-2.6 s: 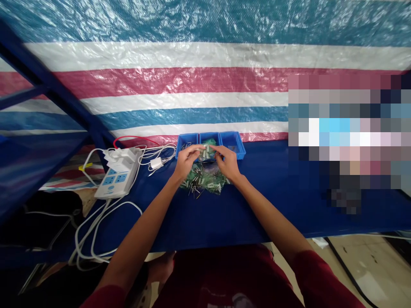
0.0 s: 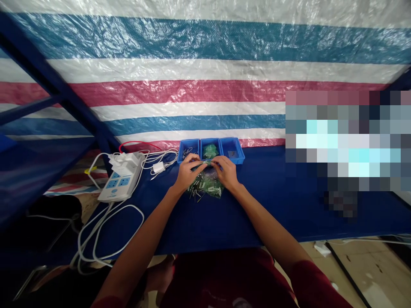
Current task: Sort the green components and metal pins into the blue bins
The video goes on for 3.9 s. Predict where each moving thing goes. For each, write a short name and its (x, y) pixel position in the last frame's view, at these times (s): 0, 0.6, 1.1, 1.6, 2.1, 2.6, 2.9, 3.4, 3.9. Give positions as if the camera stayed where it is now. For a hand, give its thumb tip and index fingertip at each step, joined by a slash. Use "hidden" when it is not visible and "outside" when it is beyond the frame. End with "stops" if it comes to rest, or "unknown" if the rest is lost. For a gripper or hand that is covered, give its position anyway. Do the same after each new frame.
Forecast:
small bag of green components: (207, 162) (205, 162) (212, 152) stops
left hand: (206, 165)/(205, 166) (205, 163)/(204, 162) (207, 145)/(201, 136) (212, 158)/(215, 156) (203, 161)/(205, 160) (205, 165)/(205, 156) (206, 164)/(207, 165) (203, 163)/(204, 162) (203, 163)/(200, 157)
right hand: (213, 162)/(209, 163) (211, 163)/(210, 165) (226, 155)/(221, 155) (225, 165)/(222, 165) (215, 169)/(217, 168) (216, 160)/(215, 161) (214, 160)/(214, 162) (211, 164)/(207, 164) (213, 164)/(207, 160)

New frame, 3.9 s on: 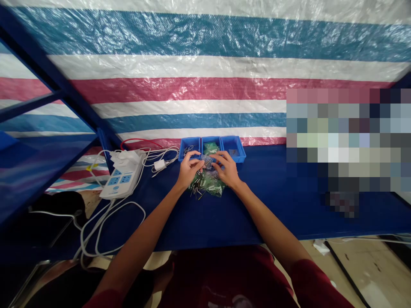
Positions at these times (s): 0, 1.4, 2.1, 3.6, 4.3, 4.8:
small clear plastic bag: (208, 163) (231, 152) stops
left hand: (205, 161)/(202, 155) (200, 160)/(202, 161) (206, 165)/(206, 165) (206, 164)/(207, 165) (208, 167)/(204, 163) (203, 164)/(202, 170)
right hand: (214, 162)/(208, 158) (235, 167)/(234, 165) (213, 168)/(211, 167) (216, 158)/(215, 165) (210, 164)/(209, 167) (207, 168)/(206, 170)

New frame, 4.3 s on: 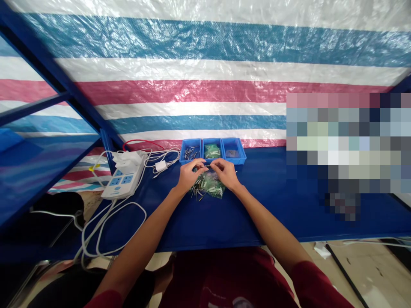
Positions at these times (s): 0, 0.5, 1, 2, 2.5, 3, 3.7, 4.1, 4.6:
left hand: (209, 168)/(205, 164) (205, 165)/(203, 171) (192, 155)/(191, 151) (208, 170)/(209, 167) (203, 166)/(204, 168) (201, 162)/(200, 164) (204, 164)/(203, 164) (204, 163)/(205, 162) (206, 166)/(205, 165)
right hand: (211, 165)/(210, 168) (208, 169)/(207, 171) (221, 163)/(218, 165) (214, 167)/(214, 166) (210, 165)/(210, 168) (209, 162)/(210, 168) (210, 163)/(211, 168) (216, 160)/(213, 165) (212, 163)/(211, 168)

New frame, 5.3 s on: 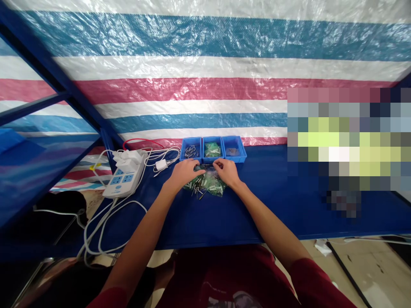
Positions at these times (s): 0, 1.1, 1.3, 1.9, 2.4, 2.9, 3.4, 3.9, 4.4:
metal pin: hidden (208, 172) (209, 172) (210, 165) (207, 164) (209, 164) hidden hidden hidden
left hand: (205, 170)/(200, 168) (201, 173)/(207, 171) (203, 172)/(206, 170) (206, 165)/(206, 167) (204, 163)/(202, 172) (207, 164)/(206, 166) (192, 153)/(193, 151) (202, 163)/(204, 163) (204, 169)/(206, 167)
right hand: (215, 164)/(213, 167) (207, 177)/(210, 177) (211, 174)/(211, 176) (214, 164)/(213, 168) (210, 164)/(210, 167) (212, 161)/(213, 170) (204, 172)/(209, 172) (206, 176)/(207, 175) (211, 172)/(208, 172)

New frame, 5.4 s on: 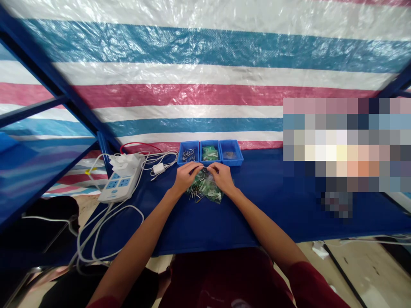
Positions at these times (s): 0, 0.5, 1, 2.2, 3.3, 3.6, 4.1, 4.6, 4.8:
metal pin: (205, 167) (206, 165) (207, 165) (191, 154) hidden hidden hidden hidden hidden
left hand: (202, 167)/(203, 168) (201, 166)/(202, 166) (203, 168)/(205, 165) (191, 158)/(193, 153) (203, 168)/(204, 169) (201, 167)/(202, 168) (204, 166)/(203, 166) (204, 168)/(205, 168) (200, 166)/(207, 164)
right hand: (209, 167)/(208, 172) (213, 162)/(211, 170) (214, 162)/(211, 170) (211, 169)/(209, 173) (210, 167)/(209, 169) (209, 166)/(208, 169) (208, 165)/(209, 170) (215, 161)/(213, 168) (214, 161)/(212, 167)

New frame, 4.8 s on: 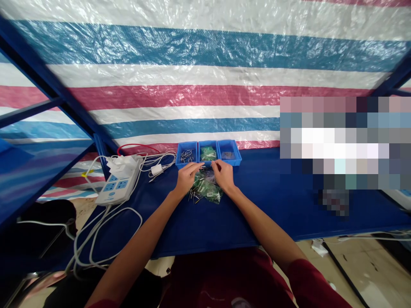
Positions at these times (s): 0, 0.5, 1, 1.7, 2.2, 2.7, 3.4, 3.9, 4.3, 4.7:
left hand: (198, 167)/(205, 164) (202, 168)/(202, 168) (194, 164)/(195, 165) (196, 164)/(199, 164) (203, 171)/(204, 170) (201, 169)/(201, 170) (199, 166)/(202, 165) (199, 166)/(200, 162) (201, 167)/(202, 164) (200, 166)/(200, 169)
right hand: (213, 162)/(210, 168) (207, 165)/(206, 170) (206, 166)/(209, 176) (206, 179)/(205, 180) (209, 169)/(207, 170) (208, 166)/(208, 170) (211, 163)/(212, 173) (206, 167)/(205, 171) (205, 168)/(203, 172) (206, 167)/(207, 175)

